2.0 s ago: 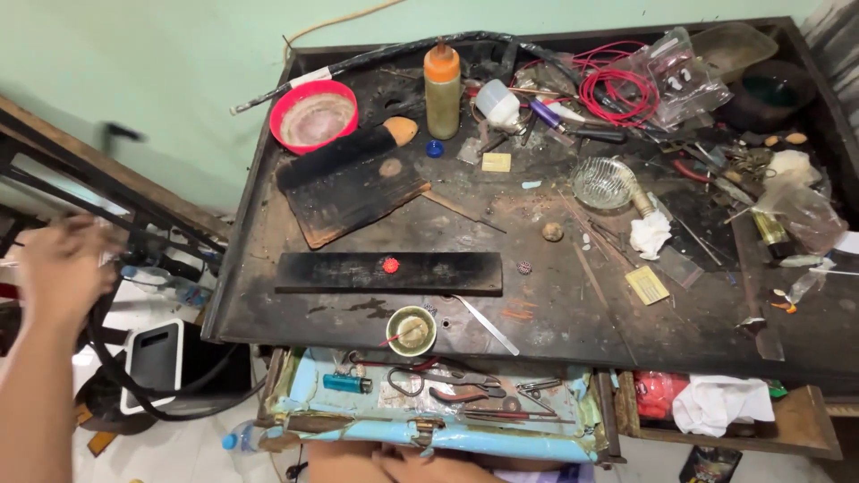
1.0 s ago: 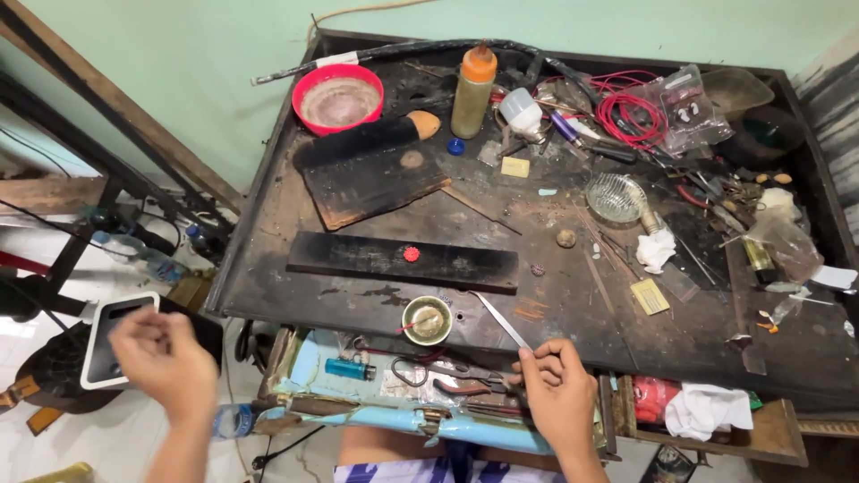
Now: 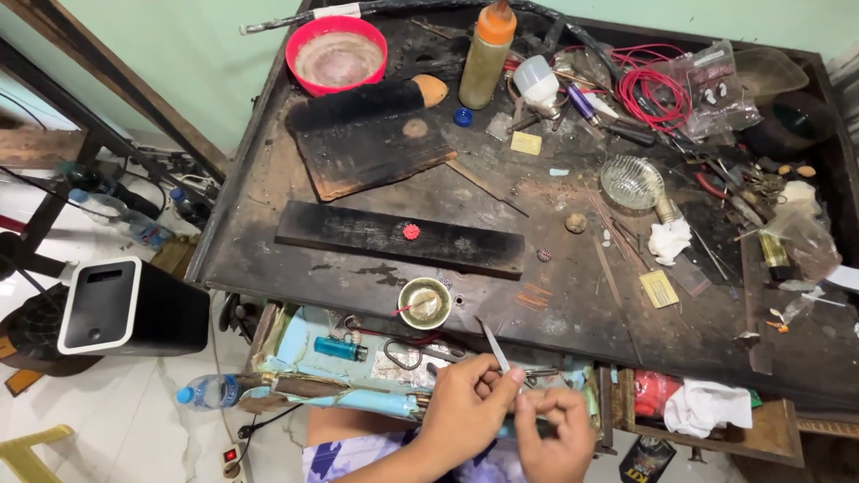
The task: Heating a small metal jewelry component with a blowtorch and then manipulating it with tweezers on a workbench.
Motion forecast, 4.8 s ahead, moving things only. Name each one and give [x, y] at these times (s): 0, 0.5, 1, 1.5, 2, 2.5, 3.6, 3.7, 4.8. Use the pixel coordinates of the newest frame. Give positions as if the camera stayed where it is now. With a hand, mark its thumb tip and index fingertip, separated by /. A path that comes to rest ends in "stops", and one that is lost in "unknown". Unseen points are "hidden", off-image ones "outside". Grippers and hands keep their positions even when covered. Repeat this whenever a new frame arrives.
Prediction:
metal tweezers: [498, 352] [372, 256] [367, 226] [379, 234] [385, 235] [382, 238] [516, 346] stops
beaded metal jewelry piece: [411, 232] [411, 232] [411, 232] [411, 232] [411, 231] [411, 235] [480, 272] [480, 274] [474, 277]
left hand: [516, 374]/[510, 388] [367, 270]/[375, 248] [363, 242]/[356, 223] [359, 226]/[369, 224] [365, 227]/[373, 232] [361, 234]/[372, 233] [518, 332]/[520, 335] [519, 335]/[522, 337] [524, 333]/[514, 345]
right hand: [523, 395]/[538, 404] [539, 382]/[546, 380] [530, 373]/[538, 373] [531, 372]/[538, 370] [531, 372]/[538, 371] [529, 374]/[535, 370] [531, 375]/[537, 370] [530, 376]/[536, 369] [529, 369]/[532, 370]

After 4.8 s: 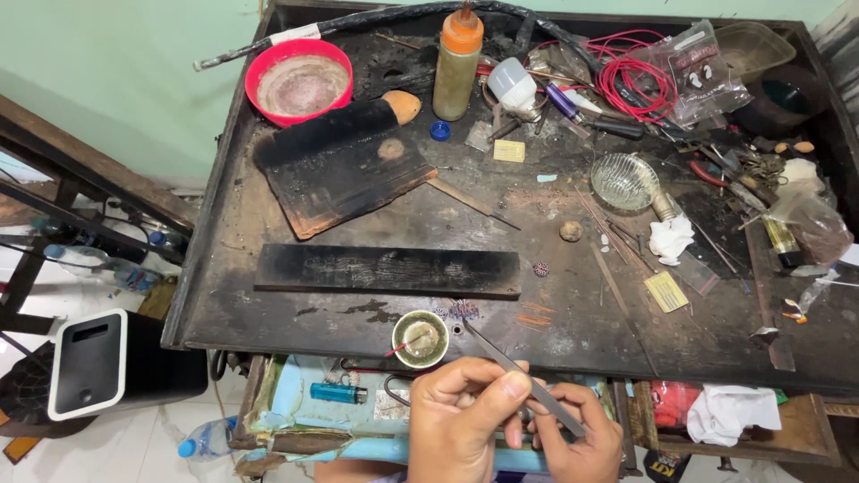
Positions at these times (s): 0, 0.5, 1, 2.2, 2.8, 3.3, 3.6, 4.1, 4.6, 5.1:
metal tweezers: [521, 377] [519, 378] [456, 360] [459, 360] [448, 372] [445, 373] [458, 340] [441, 309] [446, 309] [455, 327]
beaded metal jewelry piece: [464, 309] [463, 305] [459, 283] [461, 288] [437, 313] [425, 332] [468, 289] [451, 263] [457, 263] [462, 271]
left hand: [523, 378]/[514, 391] [517, 376]/[526, 379] [453, 369]/[464, 377] [464, 368]/[459, 379] [452, 368]/[445, 393] [460, 366]/[446, 402] [452, 340]/[464, 359] [429, 331]/[442, 332] [437, 328]/[453, 336] [449, 329]/[457, 338]

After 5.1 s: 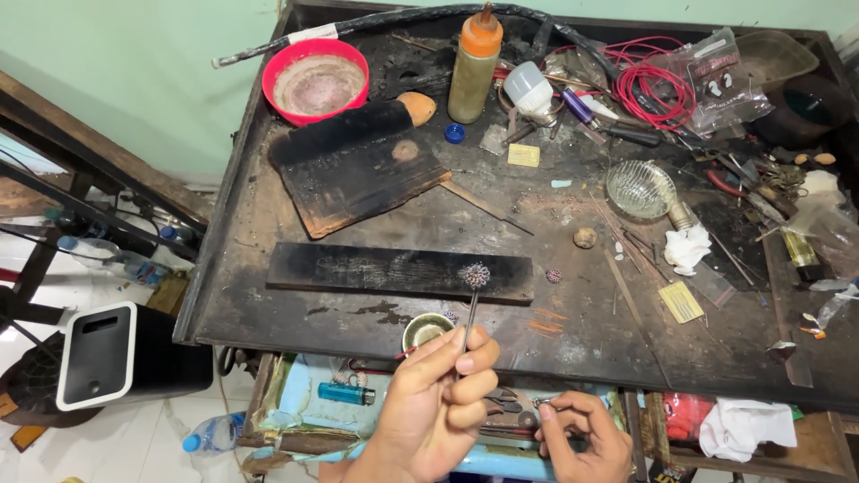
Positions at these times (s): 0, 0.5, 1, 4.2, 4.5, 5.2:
metal tweezers: [468, 331] [461, 334] [458, 359] [581, 282] [556, 292] [319, 328]
beaded metal jewelry piece: [476, 275] [465, 280] [465, 298] [579, 287] stops
blue-lined wooden tool drawer: [381, 412] [381, 412] [372, 474] [439, 482] stops
left hand: [462, 333]/[470, 343] [455, 340]/[458, 355] [455, 363]/[459, 380] [552, 277]/[547, 288] [533, 298]/[521, 303] [434, 380]/[393, 321]
right hand: [543, 405]/[548, 408] [532, 413]/[534, 414] outside/[482, 453] unknown

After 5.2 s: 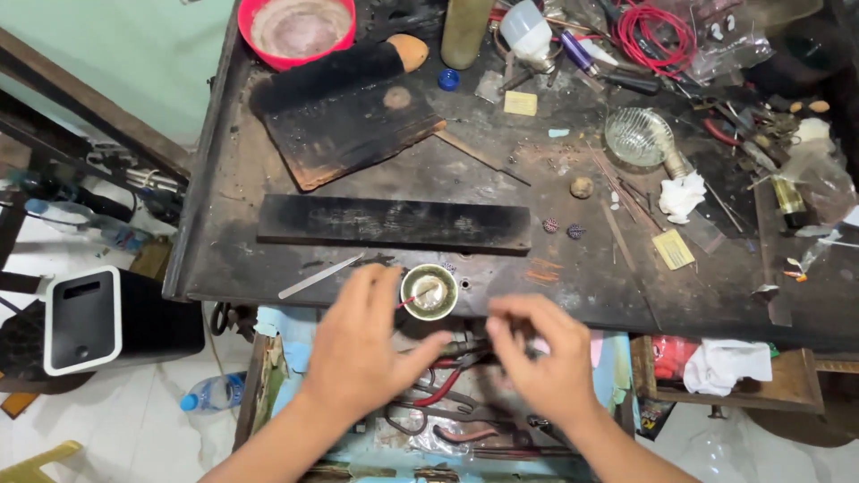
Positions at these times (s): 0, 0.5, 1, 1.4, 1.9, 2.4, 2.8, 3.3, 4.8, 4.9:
small green cup: [428, 291] [416, 300] [421, 309] [418, 311] [415, 307] [415, 304] [409, 307] [405, 294] [433, 291] [433, 291]
thin red-handled applicator: [411, 299] [401, 304] [405, 310] [401, 310] [398, 309] [397, 305] [393, 308] [388, 297] [412, 298] [413, 298]
left hand: [437, 323]/[395, 267] [434, 327]/[408, 278] [437, 334]/[412, 282] [435, 336]/[408, 284] [433, 334]/[407, 284] [427, 334]/[403, 282] [424, 335]/[397, 279] [421, 326]/[391, 275] [404, 309]/[401, 304] [404, 307]/[401, 305]
right hand: [486, 336]/[480, 324] [484, 290]/[484, 280] [482, 295]/[481, 284] [480, 296]/[480, 286] [479, 294]/[479, 286] [479, 295]/[479, 287] [479, 295]/[478, 287] [463, 288]/[464, 270] [499, 329]/[500, 305] [500, 330]/[502, 306]

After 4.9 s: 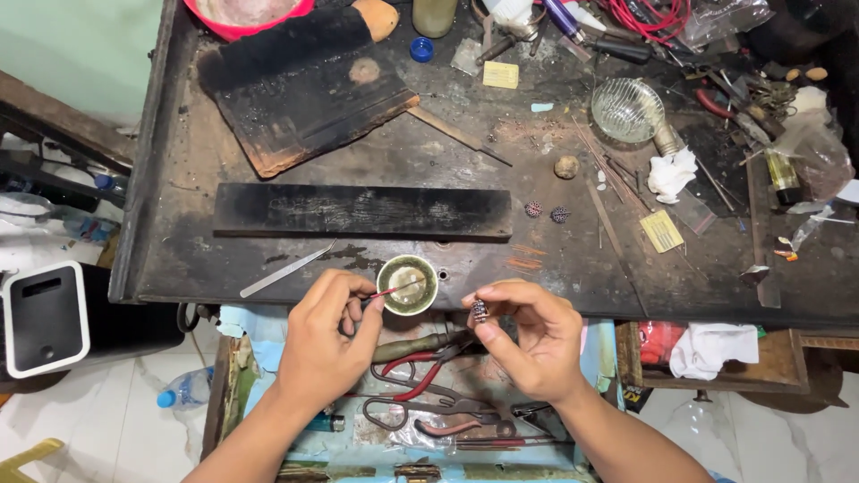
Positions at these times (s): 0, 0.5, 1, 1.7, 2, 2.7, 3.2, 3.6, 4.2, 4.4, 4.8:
beaded metal jewelry piece: [479, 310] [477, 316] [477, 314] [476, 276] [459, 282] [457, 286] [454, 285] [453, 288] [446, 289] [443, 296] [442, 300]
left hand: [377, 301]/[374, 299] [375, 300]/[374, 300] [374, 298]/[375, 297] [360, 282]/[368, 274] [372, 283]/[377, 278] [373, 282]/[379, 279] [375, 284]/[382, 281] [372, 285]/[379, 282] [368, 285]/[373, 283] [371, 287]/[380, 285] [376, 289]/[383, 287]
right hand: [479, 324]/[481, 298] [478, 327]/[483, 305] [476, 323]/[483, 304] [478, 291]/[482, 266] [464, 296]/[469, 269] [461, 298]/[463, 274] [456, 297]/[456, 275] [454, 297]/[454, 275] [448, 299]/[445, 281] [447, 305]/[446, 284] [446, 308]/[444, 291]

